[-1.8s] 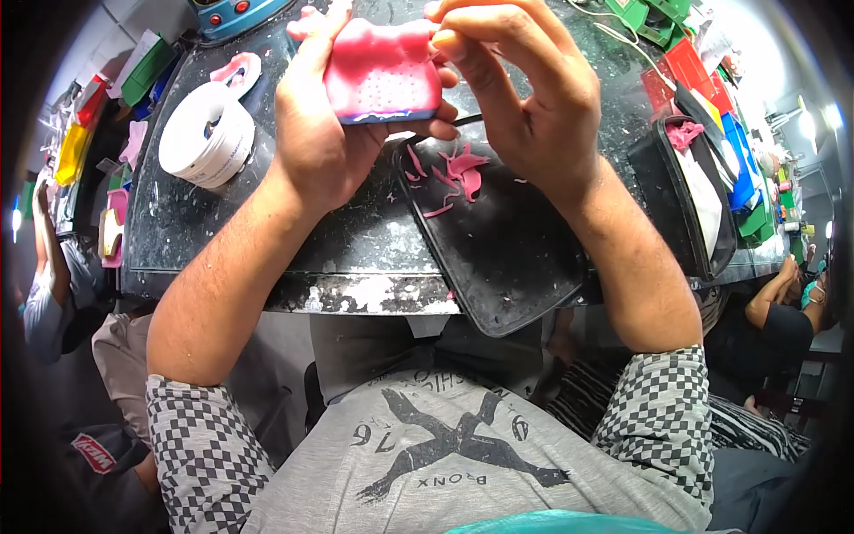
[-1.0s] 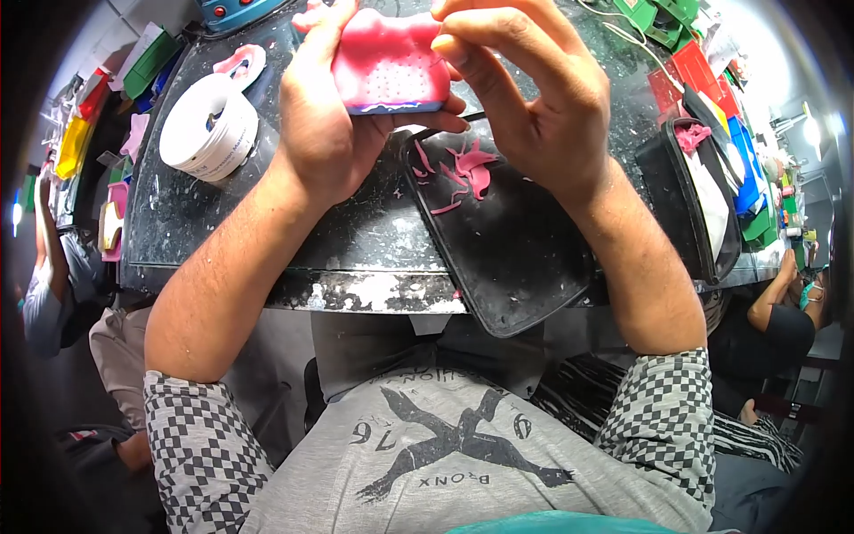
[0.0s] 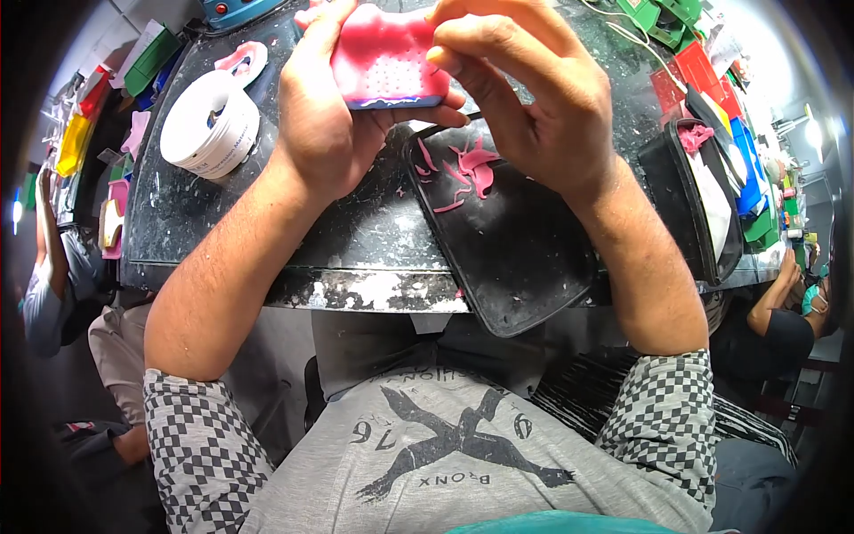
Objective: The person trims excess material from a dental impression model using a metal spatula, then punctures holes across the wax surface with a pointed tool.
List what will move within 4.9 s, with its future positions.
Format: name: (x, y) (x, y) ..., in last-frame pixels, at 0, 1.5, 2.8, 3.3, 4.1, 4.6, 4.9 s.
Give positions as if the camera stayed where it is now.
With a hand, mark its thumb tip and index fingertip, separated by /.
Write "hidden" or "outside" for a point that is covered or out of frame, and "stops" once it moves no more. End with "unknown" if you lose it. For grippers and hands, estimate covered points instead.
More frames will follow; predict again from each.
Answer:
thin pointed metal tool: hidden hidden (447, 57) (456, 53) (457, 47) (460, 42) (449, 42)
left hand: (323, 0)/(406, 18) (307, 3)/(397, 3) outside outside outside/(418, 1) outside/(448, 21) outside/(449, 21)
right hand: (441, 54)/(435, 34) (432, 65)/(430, 41) (448, 49)/(444, 22) (454, 41)/(451, 11) (460, 42)/(457, 17) (478, 33)/(464, 17) (463, 42)/(453, 26)

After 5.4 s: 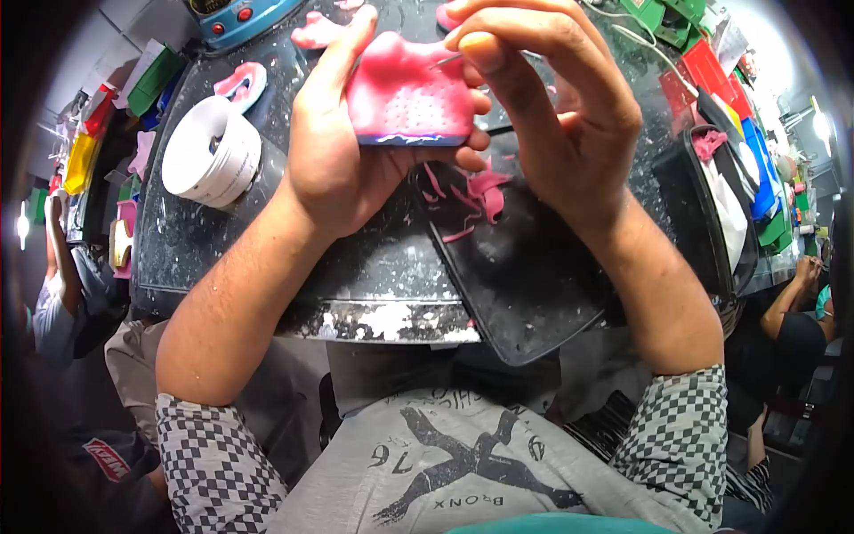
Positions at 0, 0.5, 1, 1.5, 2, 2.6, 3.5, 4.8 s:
pink wax dental model with blue base: (410, 93) (429, 119) (433, 123) (433, 125) (433, 125) (434, 126) (431, 133) (430, 138)
thin pointed metal tool: (455, 57) (431, 84) (434, 91) (426, 95) (424, 96) (426, 89) (417, 105) (406, 123)
left hand: (351, 9)/(469, 56) (389, 34)/(488, 66) (401, 37)/(489, 74) (395, 38)/(496, 67) (389, 39)/(486, 54) (387, 44)/(484, 56) (390, 41)/(478, 50) (384, 44)/(471, 45)
right hand: (461, 57)/(457, 20) (448, 79)/(437, 60) (450, 95)/(440, 72) (449, 97)/(440, 73) (440, 97)/(430, 70) (445, 88)/(434, 64) (434, 101)/(424, 71) (419, 121)/(408, 93)

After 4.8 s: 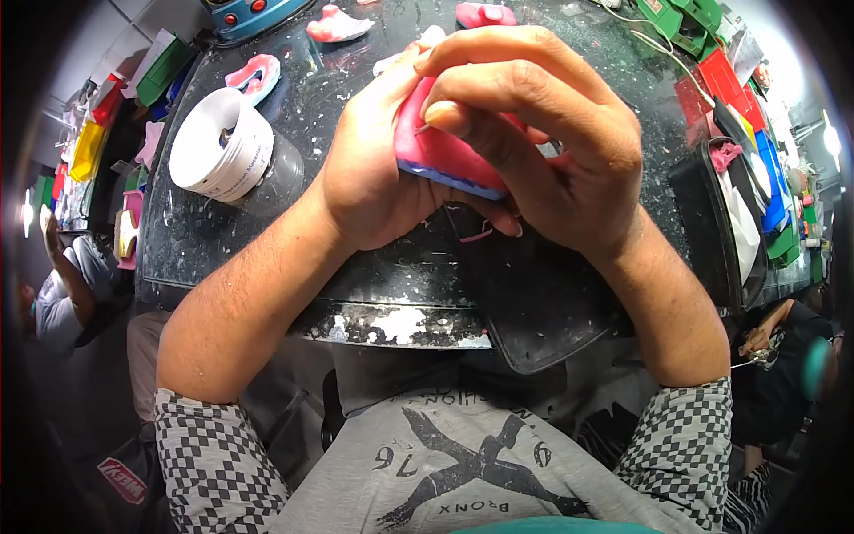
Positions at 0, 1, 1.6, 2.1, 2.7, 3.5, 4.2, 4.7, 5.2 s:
thin pointed metal tool: (430, 125) (419, 139) (429, 136) (436, 128) (434, 127) (432, 125) (444, 118) (444, 117) (456, 102)
left hand: (406, 40)/(496, 45) (398, 37)/(495, 50) (373, 55)/(442, 53) (396, 27)/(493, 41) (392, 45)/(471, 39) (381, 26)/(492, 33) (395, 41)/(481, 27) (414, 48)/(515, 45) (414, 48)/(502, 44)
right hand: (443, 124)/(433, 94) (444, 135)/(433, 112) (444, 141)/(430, 100) (453, 124)/(442, 91) (443, 140)/(429, 108) (445, 119)/(441, 88) (451, 121)/(453, 81) (458, 109)/(458, 72) (462, 89)/(458, 56)

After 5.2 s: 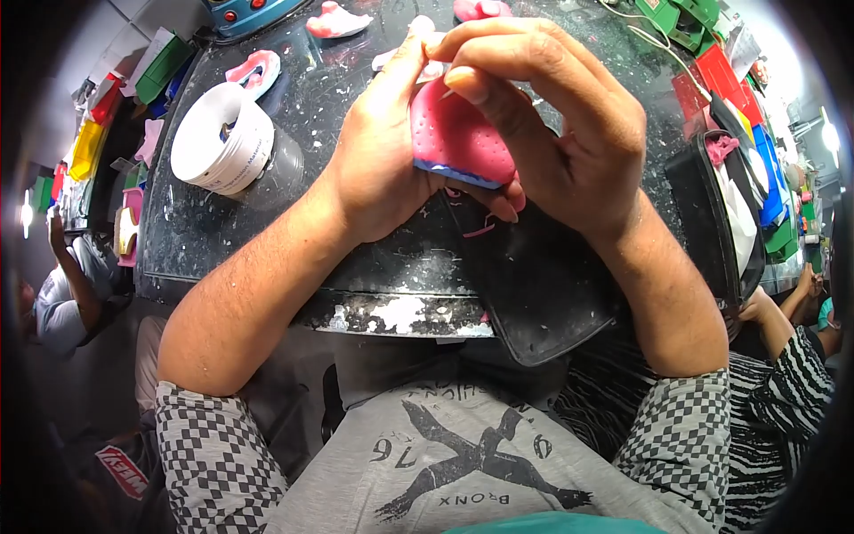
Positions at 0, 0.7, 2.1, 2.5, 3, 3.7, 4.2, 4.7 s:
pink wax dental model with blue base: (462, 132) (462, 117) (461, 113) (461, 112) (459, 112) (457, 112) stops
thin pointed metal tool: (452, 91) (464, 78) (446, 89) (449, 89) (435, 109) (436, 115) (446, 110) (444, 112)
left hand: (412, 42)/(497, 37) (398, 35)/(478, 49) (417, 42)/(492, 59) (421, 43)/(489, 68) (437, 51)/(478, 56) (439, 51)/(474, 55) (431, 48)/(478, 56) (418, 39)/(475, 62)
right hand: (459, 79)/(453, 47) (466, 65)/(461, 36) (457, 91)/(444, 49) (467, 85)/(459, 44) (455, 86)/(438, 59) (450, 99)/(439, 74) (456, 92)/(445, 59) (446, 99)/(435, 68)

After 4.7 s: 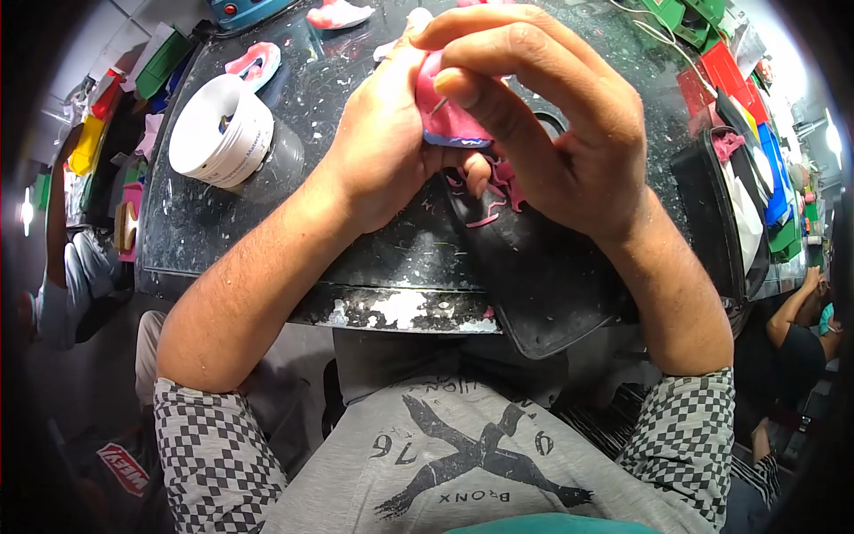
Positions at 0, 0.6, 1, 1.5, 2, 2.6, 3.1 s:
pink wax dental model with blue base: (455, 97) (454, 92) (454, 79) (434, 69) (415, 42) (459, 55) (461, 59)
thin pointed metal tool: (444, 101) (486, 56) (495, 33) (535, 0) outside (475, 25) (472, 33)
left hand: (418, 28)/(477, 53) (410, 12)/(497, 43) (394, 8)/(490, 18) outside/(477, 21) (424, 5)/outside (391, 1)/outside (397, 6)/outside
right hand: (446, 88)/(435, 56) (480, 54)/(482, 20) (490, 31)/(497, 1) (545, 7)/outside outside (492, 28)/outside (492, 46)/(476, 17)

